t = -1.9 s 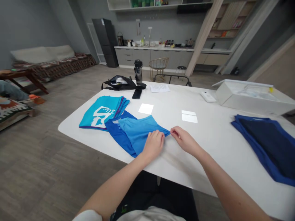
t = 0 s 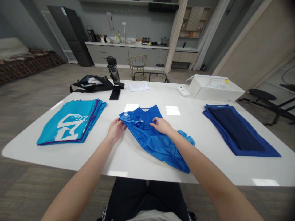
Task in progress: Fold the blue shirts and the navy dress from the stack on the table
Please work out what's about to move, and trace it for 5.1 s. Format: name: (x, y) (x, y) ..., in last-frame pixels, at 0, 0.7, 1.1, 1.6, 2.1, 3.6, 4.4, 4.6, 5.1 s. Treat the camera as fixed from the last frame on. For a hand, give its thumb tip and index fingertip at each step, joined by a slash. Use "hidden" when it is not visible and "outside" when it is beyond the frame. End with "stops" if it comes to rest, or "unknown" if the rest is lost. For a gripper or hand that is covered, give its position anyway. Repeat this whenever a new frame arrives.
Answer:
blue Yantai Marathon T-shirt: (154, 138) (153, 135) (153, 131) (153, 133) (153, 132) (158, 114) (150, 127) (150, 128) (152, 129)
left hand: (124, 121)/(122, 119) (123, 118)/(126, 116) (110, 114)/(108, 112) (131, 110)/(132, 109) (138, 102)/(137, 103) (169, 120)/(168, 119) (118, 145)/(123, 144) (127, 154)/(131, 149) (128, 157)/(130, 158)
right hand: (151, 124)/(153, 122) (157, 119)/(158, 120) (198, 126)/(200, 128) (170, 117)/(172, 117) (170, 108)/(171, 110) (170, 115)/(170, 116) (166, 148)/(164, 147) (174, 143)/(169, 138) (190, 159)/(186, 154)

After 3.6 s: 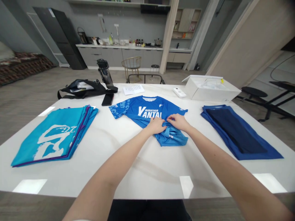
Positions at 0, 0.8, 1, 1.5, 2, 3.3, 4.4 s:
blue Yantai Marathon T-shirt: (154, 119) (146, 141) (145, 141) (148, 143) (152, 153) (151, 141) (153, 138)
left hand: (167, 126)/(165, 124) (110, 159)/(117, 157) (120, 171)/(125, 163) (122, 174)/(125, 175) (119, 184)/(121, 185) (151, 133)/(150, 125) (135, 105)/(130, 102)
right hand: (168, 120)/(167, 121) (164, 160)/(163, 159) (173, 152)/(167, 146) (192, 169)/(186, 163) (199, 182)/(199, 182) (154, 132)/(153, 125) (172, 106)/(176, 103)

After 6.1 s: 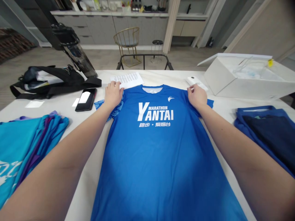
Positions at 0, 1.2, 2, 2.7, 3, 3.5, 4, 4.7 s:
blue Yantai Marathon T-shirt: (156, 142) (158, 159) stops
left hand: (123, 89)/(121, 85) outside/(149, 192) outside (150, 207)/(149, 177) (151, 200)/(150, 170) (124, 112)/(115, 103) (121, 108)/(110, 102) (130, 104)/(122, 96)
right hand: (189, 90)/(189, 89) (176, 219)/(172, 183) outside (171, 198)/(168, 170) (174, 190)/(171, 163) (193, 111)/(198, 105) (191, 105)/(198, 101) (182, 100)/(187, 94)

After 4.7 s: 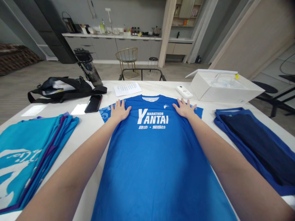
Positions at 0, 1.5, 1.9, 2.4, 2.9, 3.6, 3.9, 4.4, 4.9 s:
left hand: (131, 106)/(124, 101) (154, 130)/(152, 120) (157, 174)/(155, 152) outside/(149, 191) (138, 167)/(138, 150) (157, 113)/(159, 110) (168, 100)/(169, 98) (169, 96)/(169, 97) (165, 90)/(166, 91)
right hand: (172, 103)/(176, 99) (155, 127)/(157, 117) unknown

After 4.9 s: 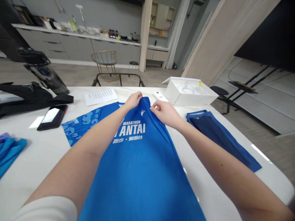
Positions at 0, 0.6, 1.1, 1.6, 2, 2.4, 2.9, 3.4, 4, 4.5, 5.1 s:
blue Yantai Marathon T-shirt: (135, 153) (125, 161) (126, 156) (125, 154) (124, 153) (121, 157) (120, 167) (116, 170) (113, 180) (116, 179) (116, 179)
left hand: (140, 97)/(142, 98) (117, 108)/(118, 108) (114, 130)/(107, 133) (101, 115)/(100, 116) (100, 107)/(101, 107) (111, 122)/(114, 115) (130, 163)/(133, 156) (152, 202)/(154, 190) outside/(177, 219) outside outside
right hand: (151, 108)/(152, 111) (116, 118)/(116, 120) (131, 104)/(132, 102) (136, 100)/(136, 99) (136, 99)/(136, 98) (129, 113)/(130, 112) (138, 163)/(138, 159) (176, 212)/(176, 200) outside outside outside

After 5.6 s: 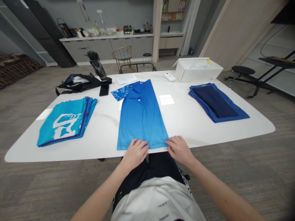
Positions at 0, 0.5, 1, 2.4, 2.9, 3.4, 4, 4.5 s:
left hand: (147, 150)/(150, 147) (149, 145)/(149, 141) (131, 97)/(131, 96) (118, 89)/(115, 89) (114, 86)/(114, 85) (137, 74)/(137, 74) (130, 88)/(132, 87) (137, 82)/(137, 81)
right hand: (169, 145)/(165, 143) (161, 134)/(163, 136) (150, 95)/(151, 95) (133, 83)/(132, 82) (128, 84)/(128, 85) (144, 78)/(145, 83) (142, 88)/(143, 88) (149, 82)/(150, 81)

